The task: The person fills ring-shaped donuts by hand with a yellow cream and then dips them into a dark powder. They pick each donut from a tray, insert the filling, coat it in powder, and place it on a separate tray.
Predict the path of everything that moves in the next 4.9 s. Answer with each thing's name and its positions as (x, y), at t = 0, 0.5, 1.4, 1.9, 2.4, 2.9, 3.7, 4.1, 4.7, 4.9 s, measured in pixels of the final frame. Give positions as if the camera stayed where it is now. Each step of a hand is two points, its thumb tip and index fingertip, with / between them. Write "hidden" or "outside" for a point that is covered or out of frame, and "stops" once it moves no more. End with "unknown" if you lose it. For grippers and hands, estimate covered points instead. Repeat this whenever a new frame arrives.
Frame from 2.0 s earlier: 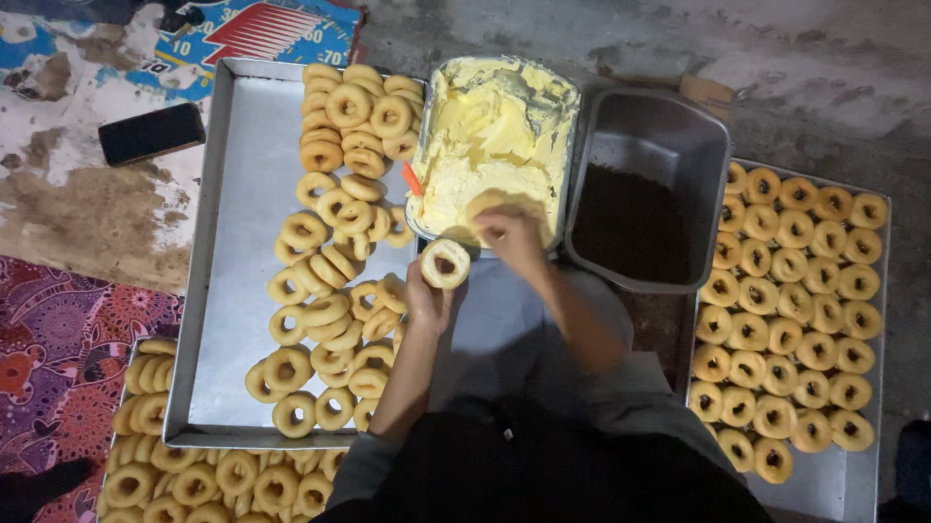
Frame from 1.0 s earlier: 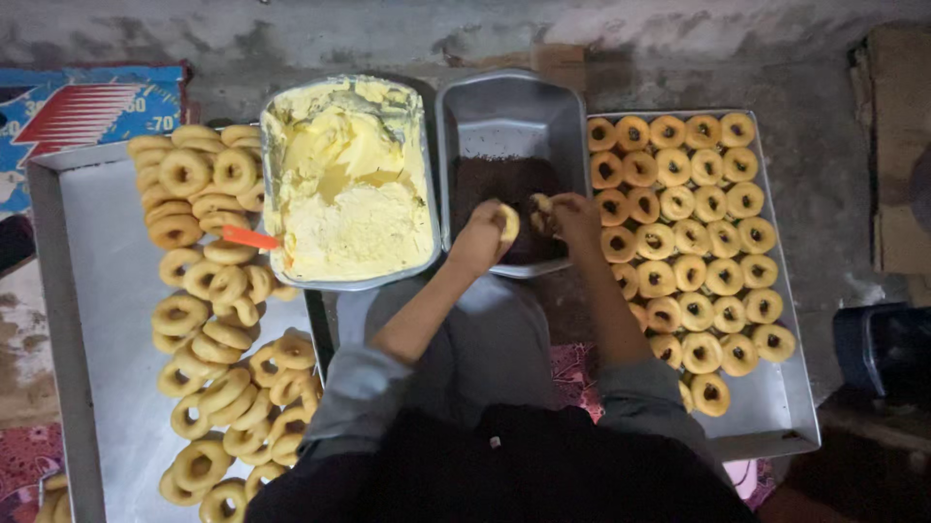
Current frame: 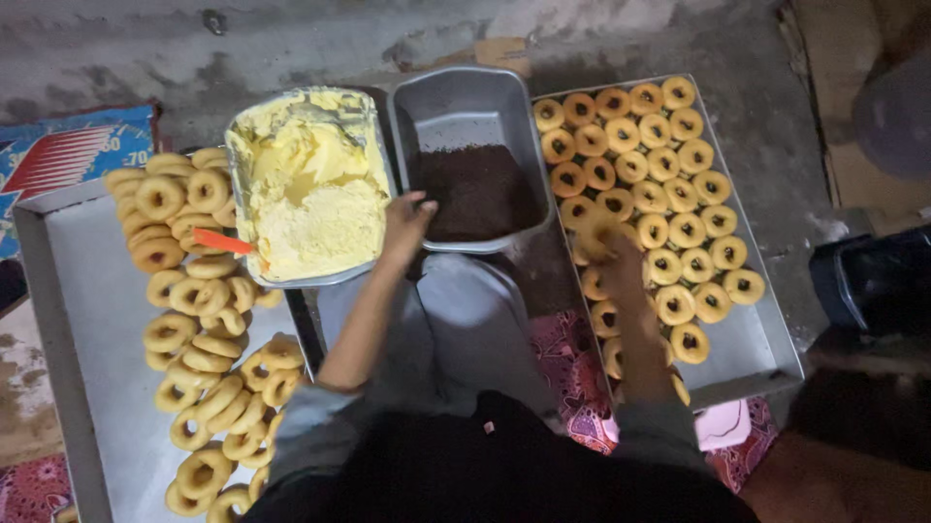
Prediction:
ring donut: (599, 232) (742, 381) (698, 386) stops
ring donut: hidden hidden hidden (283, 354) (305, 328) (311, 321) (318, 308) (393, 265) (472, 200) (473, 201)
ring donut: hidden hidden hidden (312, 374) (282, 325) (291, 260) (277, 284) (380, 231) (507, 174) (480, 177)
left hand: (431, 206)/(420, 198) (177, 378)/(181, 368) (305, 347)/(292, 356) (277, 368)/(289, 352) (285, 336)/(307, 311) (280, 331)/(300, 306) (296, 323)/(308, 301) (369, 274)/(386, 255) (462, 201)/(475, 206) (463, 206)/(475, 199)
right hand: (612, 238)/(605, 231) (735, 354)/(730, 346) (602, 267)/(584, 254) (339, 361)/(331, 340) (314, 315)/(312, 302) (326, 285)/(309, 271) (327, 285)/(309, 274) (418, 245)/(413, 232) (519, 189)/(517, 178) (495, 188)/(501, 172)

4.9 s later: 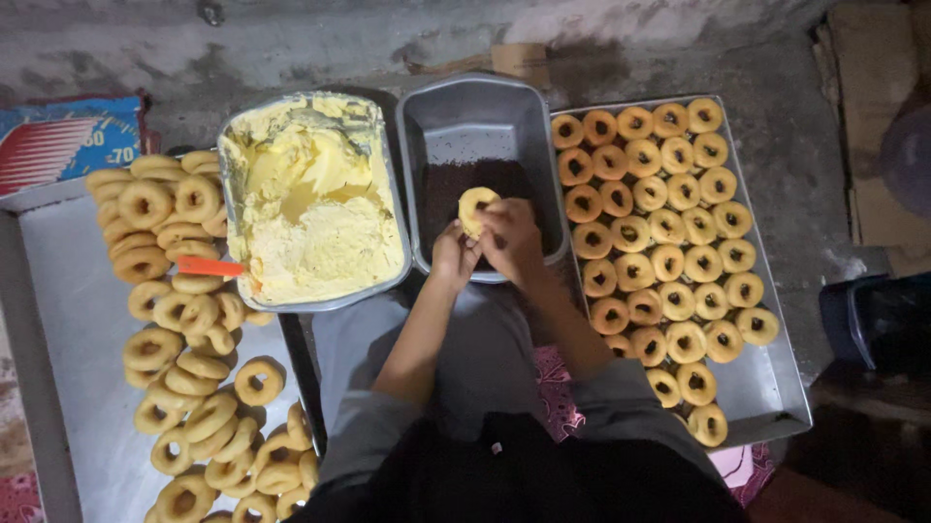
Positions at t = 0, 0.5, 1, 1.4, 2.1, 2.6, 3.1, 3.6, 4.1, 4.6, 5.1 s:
ring donut: (480, 209) (684, 292) (726, 392) (723, 385) (718, 375) stops
ring donut: (175, 311) (175, 311) (175, 311) (222, 340) (331, 408) (302, 356) (297, 343) (297, 311) (339, 282) (471, 207) (488, 211)
ring donut: (199, 315) (199, 315) (199, 315) (250, 322) (338, 333) (317, 346) (315, 252) (311, 254) (342, 254) (512, 207) (502, 203)
left hand: (460, 222)/(473, 216) (390, 256)/(397, 223) (251, 409)/(260, 407) (192, 339)/(153, 344) (305, 408)/(295, 362) (261, 351)/(288, 327) (257, 347)/(292, 325) (268, 335)/(279, 311) (315, 296)/(328, 272) (468, 209)/(466, 210) (470, 212)/(481, 206)
right hand: (496, 213)/(503, 196) (690, 302)/(685, 290) (728, 386)/(720, 374) (724, 322)/(754, 338) (315, 330)/(306, 316) (306, 389)/(282, 363) (312, 288)/(302, 274) (302, 287)/(288, 275) (367, 273)/(359, 255) (523, 208)/(517, 197) (522, 204)/(514, 193)

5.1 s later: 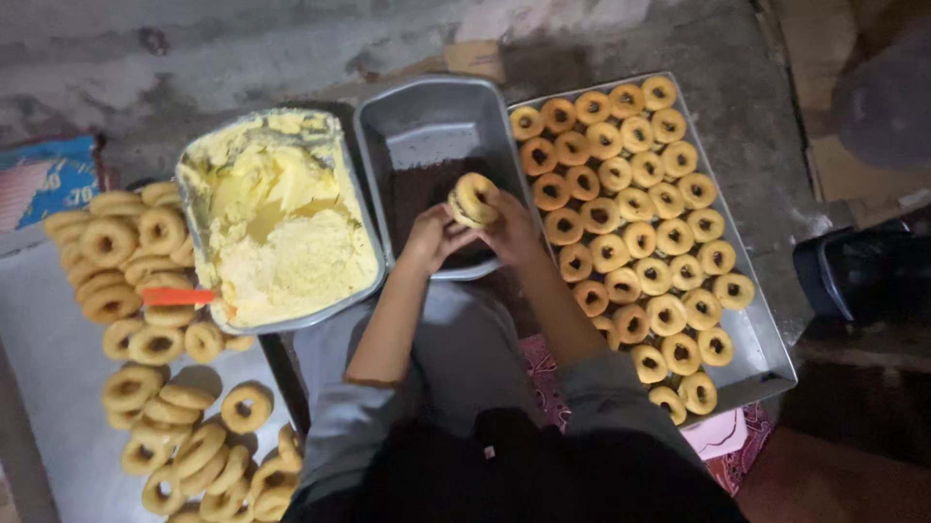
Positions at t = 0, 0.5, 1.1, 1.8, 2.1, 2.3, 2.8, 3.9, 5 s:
ring donut: (476, 198) (790, 315) (765, 318) (739, 322) stops
ring donut: (202, 340) (202, 340) (202, 340) (267, 397) (272, 404) (273, 378) (291, 406) (277, 335) (439, 211)
ring donut: (236, 338) (236, 338) (236, 338) (295, 394) (320, 388) (312, 391) (256, 384) (268, 278) (472, 201)
left hand: (448, 211)/(458, 204) (356, 247)/(340, 221) (195, 427)/(175, 428) (241, 431)/(261, 399) (245, 422)/(265, 392) (256, 403)/(261, 380) (249, 380)/(285, 365) (243, 357)/(263, 330) (424, 216)/(432, 215)
right hand: (497, 197)/(488, 187) (797, 304)/(801, 313) (679, 310)/(689, 308) (344, 356)/(334, 335) (314, 349)/(313, 351) (317, 363)/(314, 367) (278, 387)/(273, 368) (287, 298)/(266, 294) (482, 208)/(481, 192)

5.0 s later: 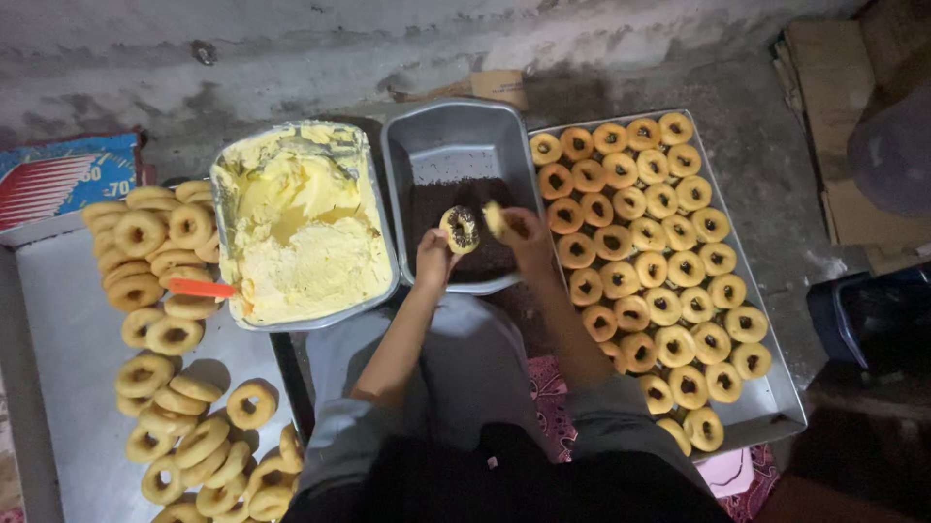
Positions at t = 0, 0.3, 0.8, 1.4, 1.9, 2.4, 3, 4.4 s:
ring donut: (460, 230) (460, 230) (744, 374) hidden hidden hidden hidden hidden
ring donut: (498, 221) (471, 218) (762, 367) (755, 422) (735, 428) (725, 441) stops
ring donut: (202, 440) (202, 440) (202, 440) hidden hidden hidden (289, 430) (312, 354)
ring donut: hidden hidden hidden hidden hidden hidden (340, 346) (301, 323)
left hand: (445, 233)/(453, 233) (450, 230)/(458, 222) (375, 295)/(359, 266) (231, 439)/(210, 435) (246, 434)/(220, 422) (287, 421)/(265, 403) (261, 431)/(273, 395) (287, 365)/(298, 342)
right hand: (504, 229)/(504, 214) (486, 216)/(498, 197) (754, 364)/(756, 358) (742, 402)/(738, 396) (720, 419)/(731, 392) (559, 334)/(564, 315) (331, 343)/(328, 330) (318, 338)/(305, 331)

